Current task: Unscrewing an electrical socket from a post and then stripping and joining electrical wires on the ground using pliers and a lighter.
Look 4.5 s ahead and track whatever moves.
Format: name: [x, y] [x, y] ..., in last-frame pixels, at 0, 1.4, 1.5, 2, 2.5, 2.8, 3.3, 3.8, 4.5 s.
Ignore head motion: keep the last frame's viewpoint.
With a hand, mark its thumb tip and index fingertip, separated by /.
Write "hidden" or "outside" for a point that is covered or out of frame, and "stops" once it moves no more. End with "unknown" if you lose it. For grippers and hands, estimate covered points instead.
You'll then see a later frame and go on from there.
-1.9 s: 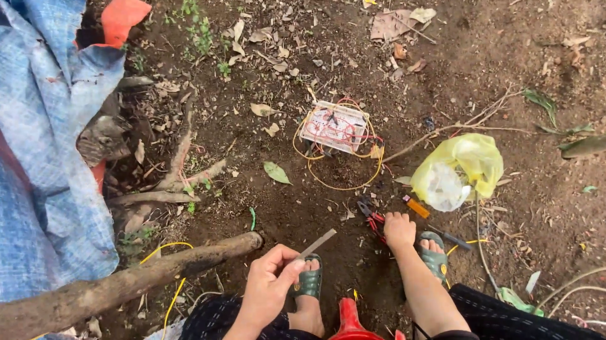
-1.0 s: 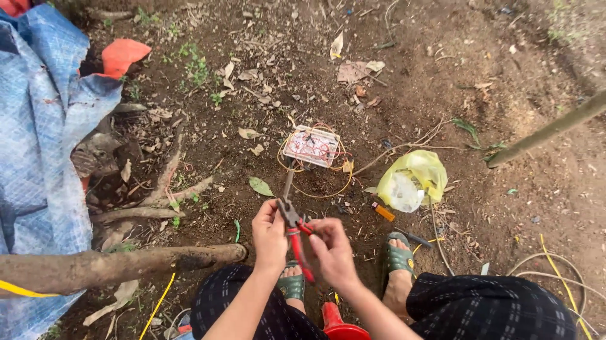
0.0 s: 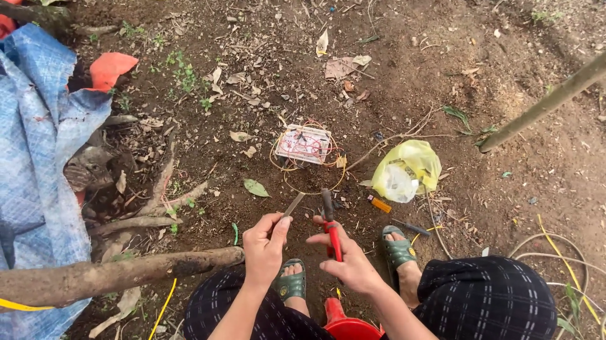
red-handled pliers: [330, 227] [315, 248] [315, 249] [316, 248] [315, 255] stops
flat grey electrical cable: [292, 207] [288, 246] [288, 247] [291, 242] [294, 249] [293, 249] [293, 251] [296, 245] [294, 246]
left hand: [287, 222]/[291, 219] [297, 260]/[302, 244] [296, 258]/[303, 242] [296, 249]/[295, 240] [296, 254]/[298, 248] [300, 265]/[305, 250] [305, 260]/[307, 256] [309, 255]/[305, 258] [310, 259]/[305, 258]
right hand: [326, 268]/[308, 244] [333, 267]/[320, 250] [333, 266]/[320, 249] [328, 264]/[319, 248] [323, 267]/[319, 251] [325, 264]/[322, 254] [332, 265]/[322, 256] [328, 262]/[317, 250] [322, 267]/[314, 257]

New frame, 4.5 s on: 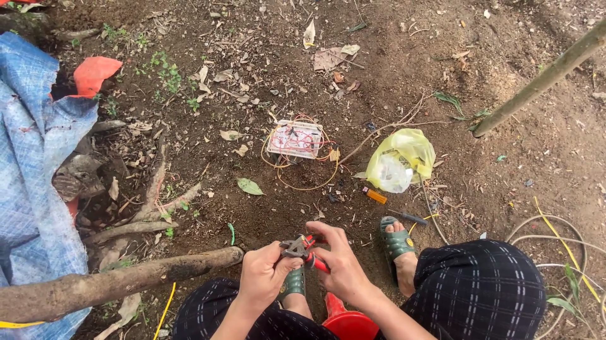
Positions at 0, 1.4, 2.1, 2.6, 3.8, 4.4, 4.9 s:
red-handled pliers: [307, 252] [304, 229] [343, 227] [341, 222] [347, 222] stops
flat grey electrical cable: [284, 247] [285, 224] [283, 237] [278, 217] [277, 205] [268, 189] [285, 208]
orange lighter: [376, 195] [376, 195] [376, 195] [376, 195] [368, 196] [326, 194] [309, 225]
left hand: [300, 260]/[296, 259] [294, 237]/[284, 244] [279, 243]/[285, 237] [275, 227]/[283, 226] [274, 215]/[276, 203] [266, 205]/[268, 193] [280, 228]/[285, 222]
right hand: [315, 266]/[306, 257] [313, 251]/[316, 245] [337, 273]/[328, 249] [337, 276]/[327, 252] [370, 202]/[375, 195] [328, 186]/[322, 181] [308, 205]/[296, 223]

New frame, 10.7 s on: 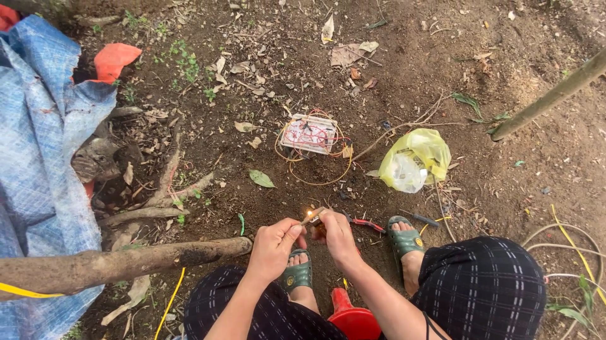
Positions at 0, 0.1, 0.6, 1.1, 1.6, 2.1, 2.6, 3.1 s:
orange lighter: [319, 228] [319, 227] [323, 223] [323, 225] [324, 223] [320, 230] [320, 229] [328, 208]
right hand: [324, 215]/[309, 225] [324, 214]/[310, 223] [330, 209]/[313, 218] [329, 212]/[311, 220] [332, 210]/[311, 215] [325, 214]/[314, 228] [327, 215]/[311, 224] [337, 198]/[320, 202]

